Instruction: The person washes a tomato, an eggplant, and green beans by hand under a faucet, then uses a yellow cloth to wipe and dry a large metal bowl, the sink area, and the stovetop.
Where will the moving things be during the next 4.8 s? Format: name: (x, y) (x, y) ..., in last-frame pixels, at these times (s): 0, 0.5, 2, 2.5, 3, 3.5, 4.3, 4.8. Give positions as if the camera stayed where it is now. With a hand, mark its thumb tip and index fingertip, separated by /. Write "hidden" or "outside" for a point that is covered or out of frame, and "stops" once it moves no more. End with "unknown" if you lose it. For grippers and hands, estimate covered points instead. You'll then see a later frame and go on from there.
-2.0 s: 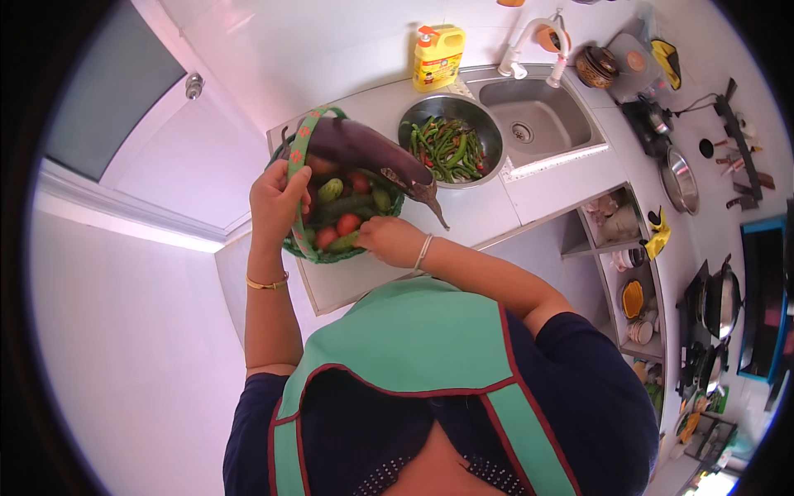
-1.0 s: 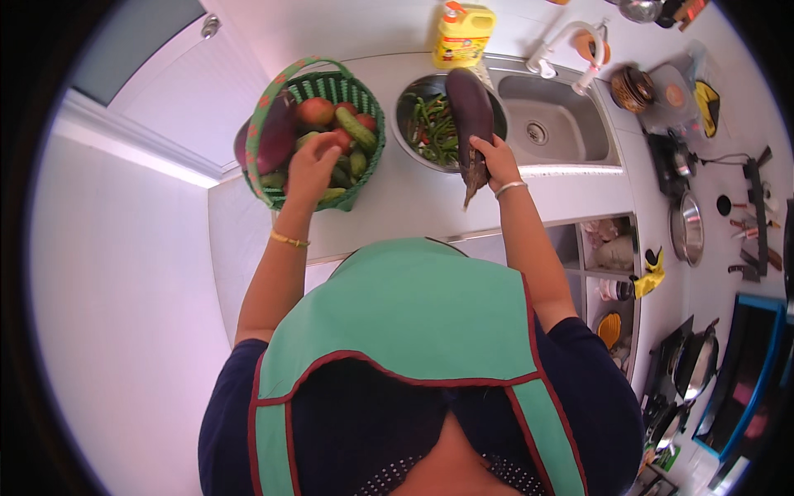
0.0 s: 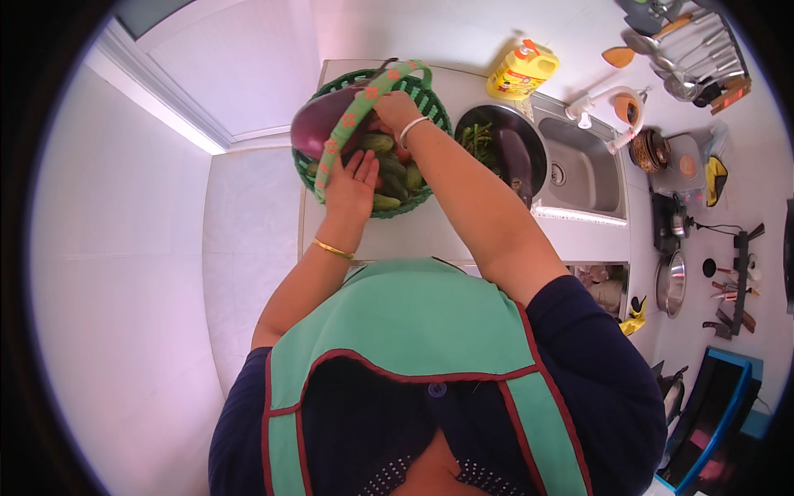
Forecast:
round purple eggplant: (328, 122) (331, 123) (457, 164) (482, 148) stops
wide eggplant stem cap: hidden hidden (424, 123) (474, 116) stops
left hand: (334, 148)/(345, 148) (348, 157)/(350, 157) (443, 197)/(437, 180) (476, 176)/(465, 167) (372, 196)/(380, 186) (363, 197)/(372, 188) (354, 188)/(362, 179) (364, 185)/(371, 176)
right hand: (362, 93)/(368, 99) (394, 109)/(389, 116) (455, 135)/(442, 136) (490, 148)/(495, 134) (380, 153)/(380, 141) (388, 163)/(392, 155) (415, 124)/(414, 109) (404, 133)/(406, 127)

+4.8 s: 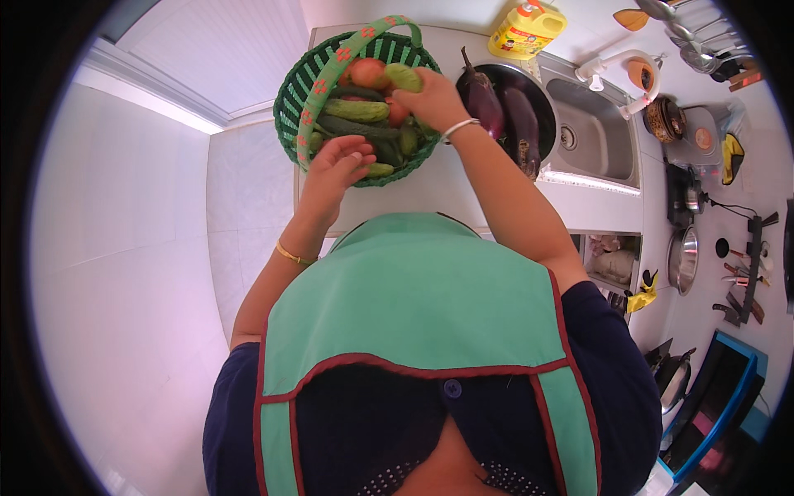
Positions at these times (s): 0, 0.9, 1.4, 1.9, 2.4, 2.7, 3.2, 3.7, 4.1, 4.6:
red tomato: (362, 147) (362, 147) (358, 147) (359, 145) (390, 105) (393, 107) (371, 137) (401, 142) (584, 163) (625, 174)
light green cucumber: (406, 81) (357, 94) (401, 60) stops
left hand: (356, 153)/(363, 142) (350, 171)/(355, 161) (334, 164)/(344, 160) (327, 172)/(337, 168) (336, 173)/(346, 169) (342, 168)/(352, 167) (381, 145)/(363, 107) (386, 128)/(392, 112) (589, 162)/(590, 140) (598, 119)/(592, 117)
right hand: (398, 95)/(401, 88) (367, 109)/(358, 85) (368, 152)/(363, 150) (369, 152)/(360, 148) (409, 94)/(378, 111) (413, 94)/(383, 114) (393, 118)/(373, 150) (423, 125)/(396, 156) (604, 159)/(569, 155) (636, 170)/(620, 165)

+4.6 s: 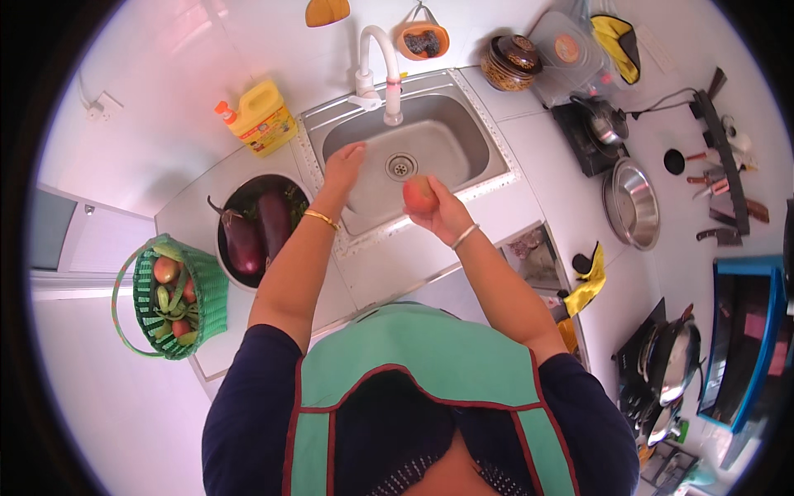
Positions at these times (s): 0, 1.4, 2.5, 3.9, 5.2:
red tomato: (419, 195) (389, 152) (393, 153) (388, 156) (380, 147)
left hand: (363, 151)/(365, 149) (376, 150)/(388, 149) (381, 142)/(381, 142) (382, 155)/(388, 155) (368, 144)/(381, 146)
right hand: (433, 178)/(414, 185) (387, 151)/(386, 154) (380, 145)/(375, 153) (386, 147)/(382, 148) (389, 156)/(383, 146)

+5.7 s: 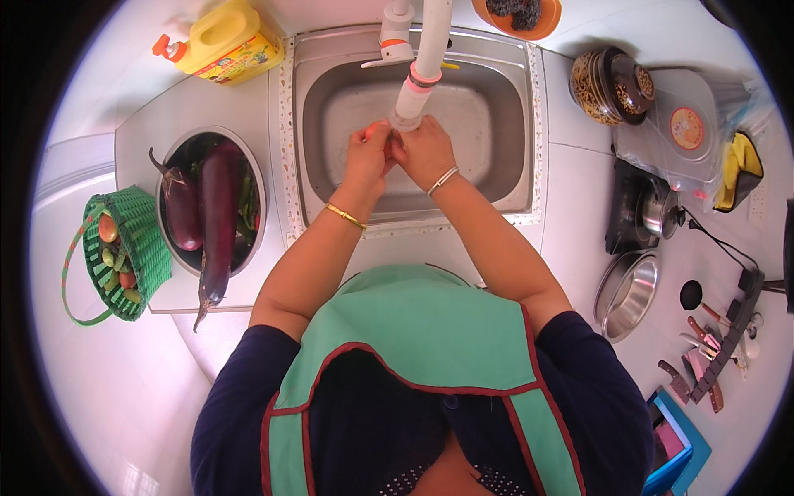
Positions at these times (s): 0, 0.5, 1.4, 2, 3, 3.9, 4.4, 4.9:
red tomato: (388, 141) (402, 148) (385, 131) (383, 144) (425, 159) (369, 239) (176, 333) (201, 267)
left hand: (379, 125)/(389, 131) (410, 150)/(397, 109) (383, 109)/(399, 116) (375, 118)/(390, 116) (395, 168)/(395, 156) (320, 270)/(322, 244) (202, 336)/(164, 304) (208, 275)/(195, 255)
right hand: (396, 142)/(400, 134) (406, 133)/(402, 116) (391, 117)/(393, 110) (390, 123)/(382, 122) (408, 154)/(405, 139) (365, 227)/(378, 201) (177, 315)/(179, 275) (194, 297)/(192, 283)

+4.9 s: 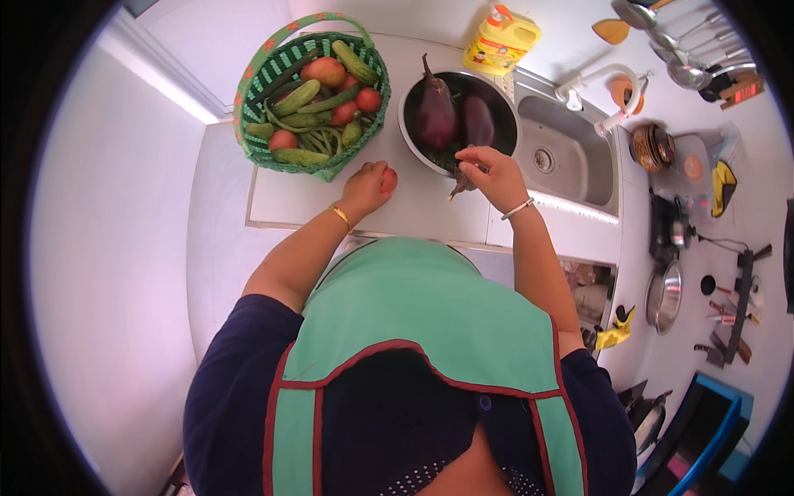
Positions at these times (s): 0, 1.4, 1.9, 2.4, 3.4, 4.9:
long purple eggplant: (478, 126) (489, 105) (472, 143) (475, 158) (479, 174) (493, 150)
narrow eggplant stem cap: (463, 180) (534, 96) (570, 50) (563, 65) (557, 69) (520, 164)
left hand: (387, 194)/(384, 168) (487, 156)/(482, 98) (499, 120)/(492, 100) (507, 159)/(503, 126) (535, 167)/(520, 123) (425, 124)/(421, 104)
right hand: (464, 165)/(462, 155) (555, 83)/(552, 85) (611, 27)/(574, 23) (585, 27)/(555, 48) (541, 21)/(554, 70) (523, 134)/(510, 136)

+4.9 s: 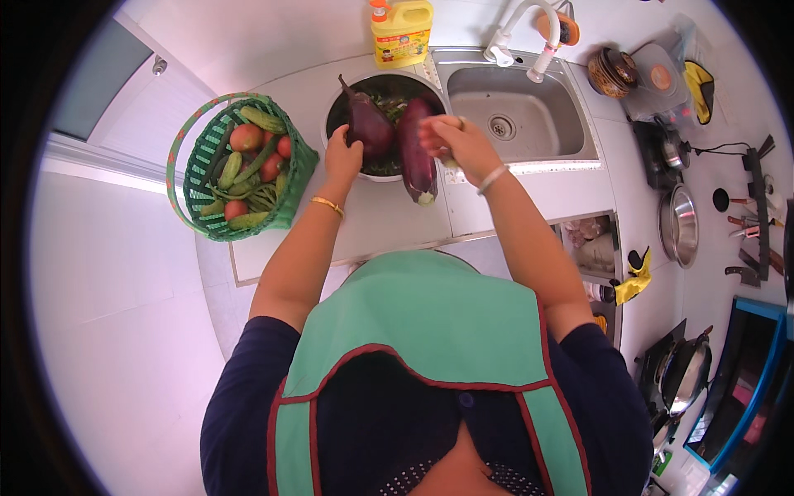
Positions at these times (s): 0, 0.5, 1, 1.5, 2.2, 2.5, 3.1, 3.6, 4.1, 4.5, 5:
round purple eggplant: (368, 126) (378, 135) (380, 193) (378, 206) (395, 214) (368, 166) (382, 132) (382, 132) hidden hidden hidden
narrow eggplant stem cap: (448, 151) (443, 166) (438, 183) (421, 132) hidden hidden (519, 244) (534, 384) (467, 487) outside outside
wide eggplant stem cap: (352, 97) (359, 102) (380, 141) (400, 150) (435, 130) (472, 139) (501, 243) (538, 375) (482, 489) outside outside
left hand: (355, 144)/(347, 126) (365, 124)/(361, 135) (372, 197)/(371, 158) (400, 200)/(398, 158) (414, 226)/(417, 173) (379, 150)/(361, 122) (511, 236)/(513, 233) (558, 371)/(548, 377) outside/(487, 494) outside outside
right hand: (436, 122)/(425, 128) (372, 111)/(379, 118) (425, 155)/(409, 152) (392, 122)/(410, 135) (435, 82)/(435, 109) (493, 101)/(490, 115) (530, 225)/(521, 228) (551, 380)/(546, 376) outside/(473, 491) outside outside

